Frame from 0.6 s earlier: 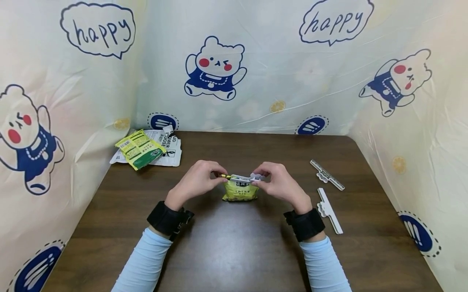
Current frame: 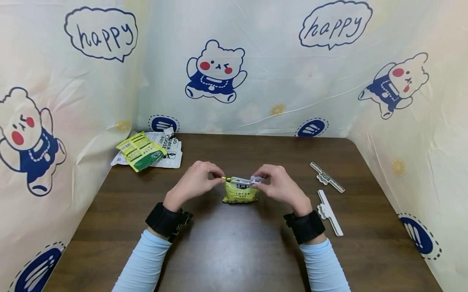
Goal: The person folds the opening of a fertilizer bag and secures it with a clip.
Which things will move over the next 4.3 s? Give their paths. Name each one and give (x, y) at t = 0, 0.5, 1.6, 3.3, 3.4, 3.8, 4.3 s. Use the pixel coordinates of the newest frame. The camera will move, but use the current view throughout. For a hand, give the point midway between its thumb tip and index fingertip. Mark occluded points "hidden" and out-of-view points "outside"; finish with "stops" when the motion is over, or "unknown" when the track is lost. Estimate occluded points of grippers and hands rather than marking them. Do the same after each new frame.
right hand: (246, 184) (243, 184) (243, 185) (245, 187) (246, 186) (246, 179) (246, 173)

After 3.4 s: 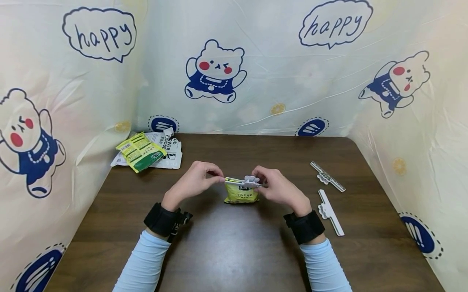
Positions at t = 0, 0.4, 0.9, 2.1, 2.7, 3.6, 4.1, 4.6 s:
small yellow fertilizer bag: (241, 193) (242, 190) (243, 187) (240, 183) (241, 184) (256, 177) (256, 177) (263, 170)
white bag clip: (246, 183) (246, 178) (246, 173) (247, 170) (243, 172) (259, 166) (260, 166) (265, 159)
right hand: (246, 186) (246, 179) (246, 173) (232, 191) (231, 198) (238, 193) (239, 190) (245, 181)

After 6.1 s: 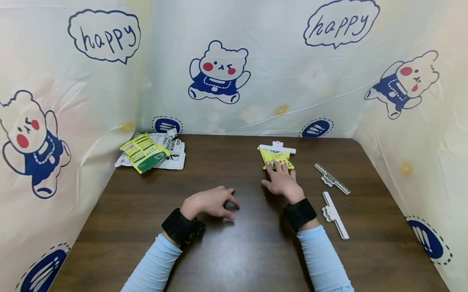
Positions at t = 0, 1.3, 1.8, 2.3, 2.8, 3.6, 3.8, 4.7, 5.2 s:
yellow and green fertilizer bag: (145, 152) (145, 152) (145, 152) (145, 152) (146, 154) (177, 168) (178, 168) (195, 172) (230, 182)
left hand: (230, 214) (227, 215) (208, 169) (157, 170) (162, 168) (181, 170) (170, 166) (186, 174) (218, 185)
right hand: (257, 173) (257, 209) (256, 209) (255, 208) stops

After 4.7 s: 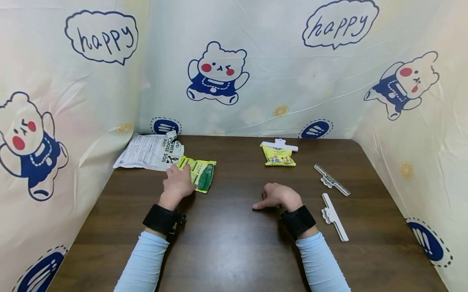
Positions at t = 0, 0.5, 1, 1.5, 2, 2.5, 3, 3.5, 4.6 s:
yellow and green fertilizer bag: (194, 174) (228, 184) (230, 184) (239, 187) (243, 188) (243, 186) (246, 186) (247, 185) (235, 185)
left hand: (185, 176) (217, 187) (208, 187) (217, 195) (220, 196) (225, 177) (235, 177) (229, 180) (229, 173)
right hand: (254, 208) (254, 206) (246, 190) (250, 190) (252, 188) (247, 180) (243, 174) (251, 171) (246, 173)

